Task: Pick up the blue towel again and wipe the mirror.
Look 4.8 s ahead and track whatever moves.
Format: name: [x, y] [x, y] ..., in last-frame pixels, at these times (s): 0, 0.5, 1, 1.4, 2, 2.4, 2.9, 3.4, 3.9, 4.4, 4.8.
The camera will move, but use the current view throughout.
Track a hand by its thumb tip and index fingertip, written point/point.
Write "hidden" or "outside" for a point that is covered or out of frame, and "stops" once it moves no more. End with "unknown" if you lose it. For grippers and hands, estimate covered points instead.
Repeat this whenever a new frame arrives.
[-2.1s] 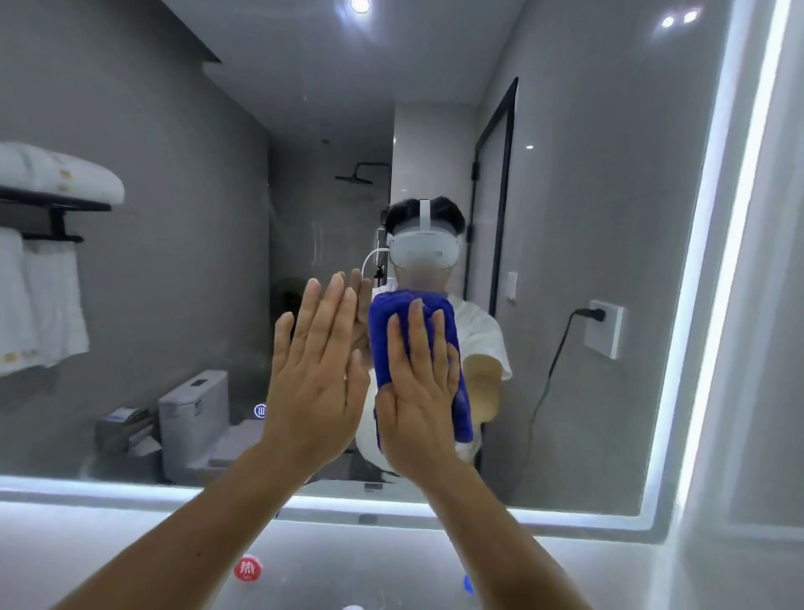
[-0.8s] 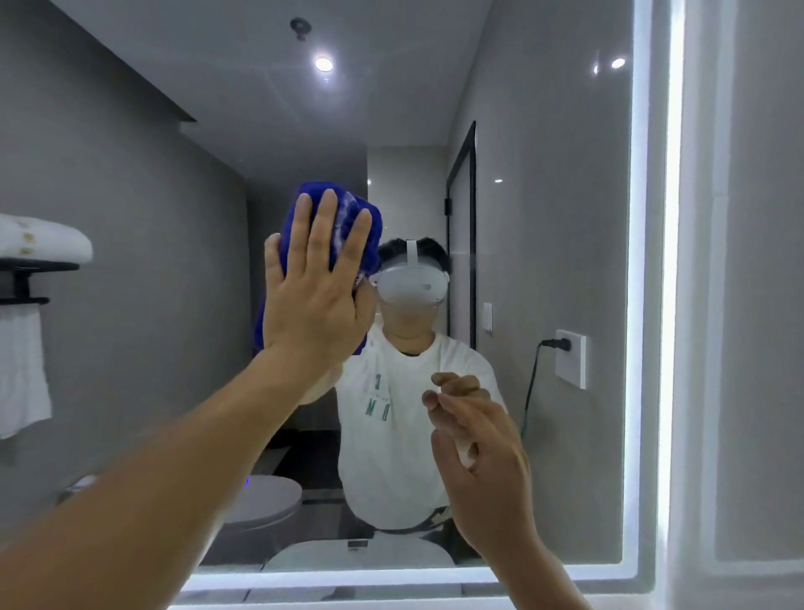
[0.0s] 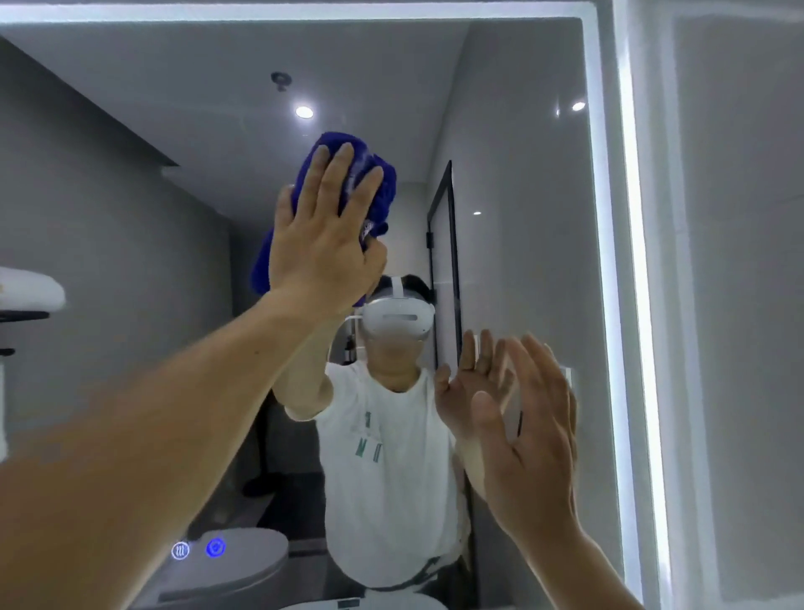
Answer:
blue towel: [329, 216] [394, 356] [372, 258] [336, 148] [383, 183] [394, 61] [437, 48] [252, 64] [269, 84] [278, 154] [318, 47]
left hand: [373, 235]/[366, 168] [401, 395]/[456, 362] [419, 280]/[417, 212] [372, 179]/[387, 110] [429, 203]/[446, 157] [439, 44]/outside [480, 40]/outside [284, 38]/outside [305, 67]/[304, 12] [324, 159]/[326, 105] [356, 28]/outside
right hand: [490, 392]/[507, 339] [501, 391]/[517, 339] [509, 312]/[529, 269] [493, 280]/[512, 236] [478, 151]/[495, 107] [530, 87]/[552, 52] [531, 69]/[554, 28] [477, 98]/[502, 60] [398, 118]/[424, 73] [403, 113]/[426, 71] [428, 107]/[450, 65]

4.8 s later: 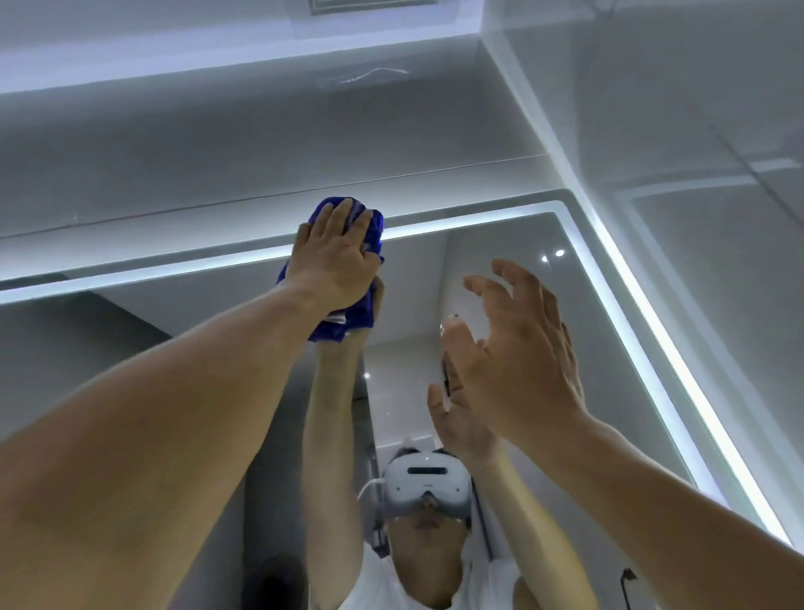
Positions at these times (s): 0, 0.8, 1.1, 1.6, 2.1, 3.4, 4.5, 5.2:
blue towel: [335, 267] [294, 328] [303, 561] [294, 308] [327, 586] outside outside outside
left hand: [367, 249]/[363, 212] [337, 323]/[334, 277] outside/[374, 528] [328, 291]/[315, 248] outside/[401, 558] outside outside outside
right hand: [450, 316]/[460, 275] [446, 324]/[458, 267] [422, 382]/[439, 324] [441, 419]/[451, 358] [455, 457]/[464, 394] outside/[466, 545] outside outside

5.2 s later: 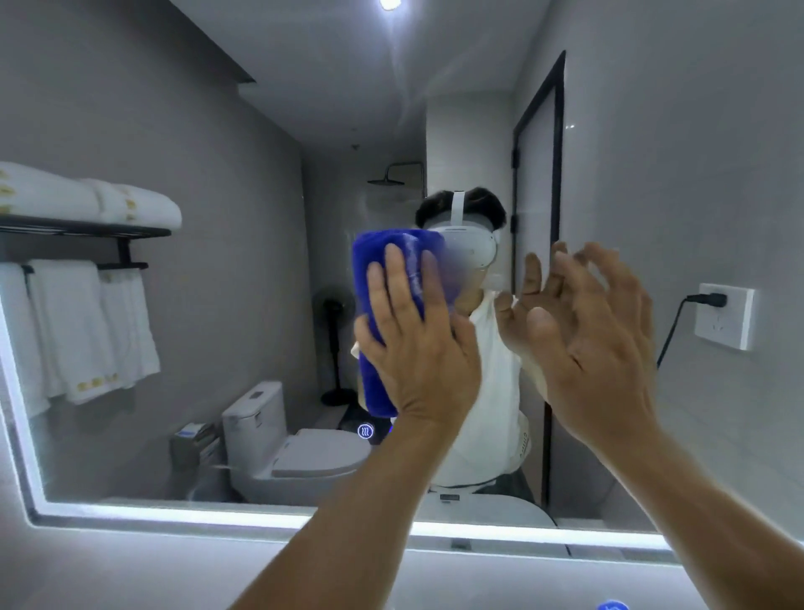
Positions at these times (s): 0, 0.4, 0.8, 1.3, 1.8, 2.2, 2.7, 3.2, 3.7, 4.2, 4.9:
blue towel: [400, 317] [433, 288] [176, 190] [466, 228] [366, 4] [426, 170] [403, 4] outside [449, 19] outside outside
left hand: [447, 306]/[417, 255] [462, 313]/[482, 255] [206, 186]/[166, 123] [510, 259]/[524, 190] [414, 3]/outside [467, 216]/[498, 150] [463, 7]/outside outside [504, 49]/outside outside outside
right hand: [544, 305]/[560, 254] [533, 304]/[552, 253] [386, 254]/[404, 194] [523, 252]/[545, 187] [582, 185]/[595, 131] [571, 182]/[590, 119] [586, 96]/[612, 26] [591, 32]/outside outside [528, 2]/outside [512, 68]/outside

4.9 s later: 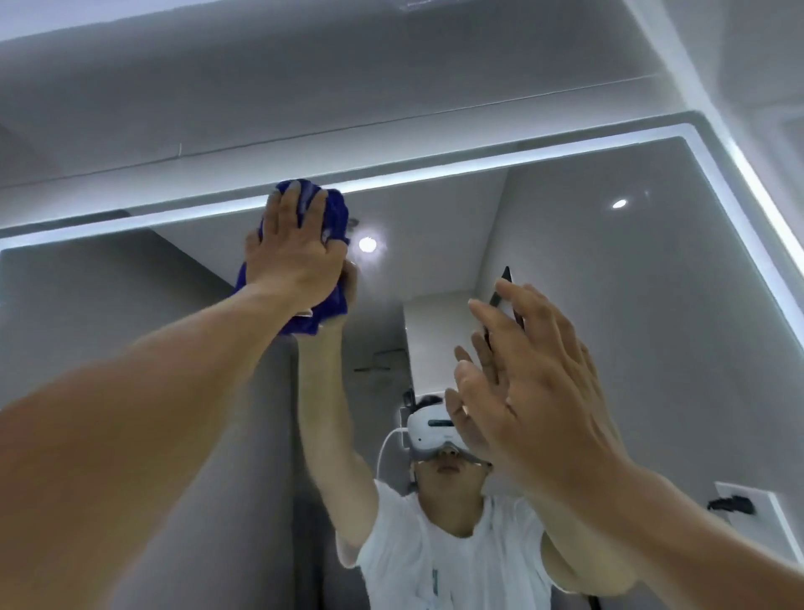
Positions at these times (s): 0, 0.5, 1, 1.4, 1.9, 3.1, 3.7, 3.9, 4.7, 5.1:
blue towel: [298, 257] [363, 557] [282, 376] [374, 587] [417, 499] outside outside outside outside outside
left hand: [330, 241]/[316, 198] outside/[433, 532] [325, 378]/[311, 321] [433, 609]/[420, 523] [461, 519]/[439, 436] outside outside outside outside outside
right hand: [467, 363]/[472, 304] [462, 461]/[459, 395] [448, 504]/[450, 429] [483, 569]/[492, 480] outside/[626, 534] outside outside outside outside outside

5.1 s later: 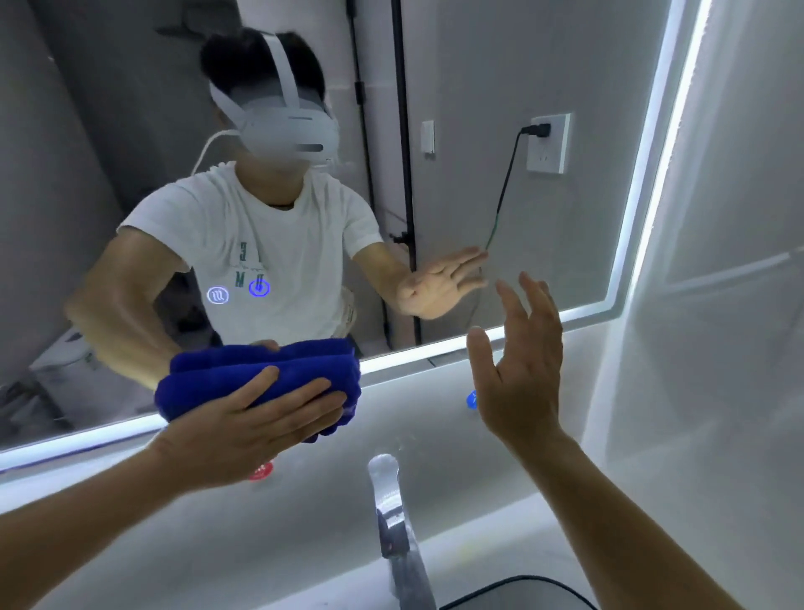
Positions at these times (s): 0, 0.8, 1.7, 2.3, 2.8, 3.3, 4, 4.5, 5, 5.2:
blue towel: [261, 390] [472, 310] [294, 369] outside [22, 250] outside outside outside outside outside
left hand: [272, 418]/[332, 391] [496, 343]/[541, 307] [310, 401]/[361, 375] [24, 305]/outside [127, 278]/[52, 194] outside outside outside unknown
right hand: [479, 326]/[501, 285] [621, 327]/[631, 295] [418, 337]/[436, 292] [142, 283]/[174, 207] [121, 200]/[159, 110] [82, 55]/outside outside outside outside outside

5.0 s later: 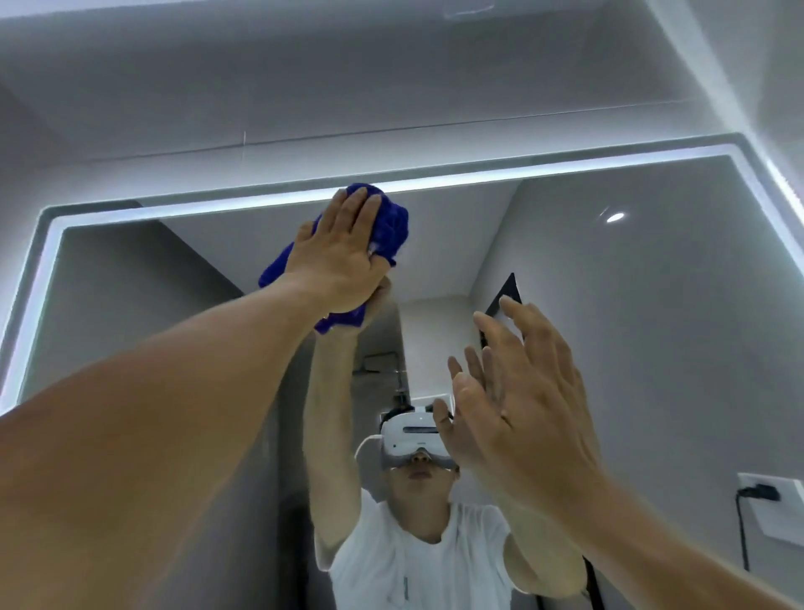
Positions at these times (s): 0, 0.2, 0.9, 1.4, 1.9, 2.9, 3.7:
blue towel: [342, 254] [333, 259] [354, 220] [353, 275] [421, 224] [167, 254] [249, 454]
left hand: [376, 253]/[371, 199] [371, 254]/[350, 204] [385, 212]/[382, 164] [397, 267]/[388, 215] [462, 219]/[461, 168] [192, 235]/[178, 191] [279, 508]/[311, 442]
right hand: [467, 376]/[474, 319] [467, 363]/[474, 309] [453, 354]/[459, 300] [434, 267]/[445, 221] [464, 222]/[469, 179] [270, 240]/[285, 199] [354, 291]/[361, 252]

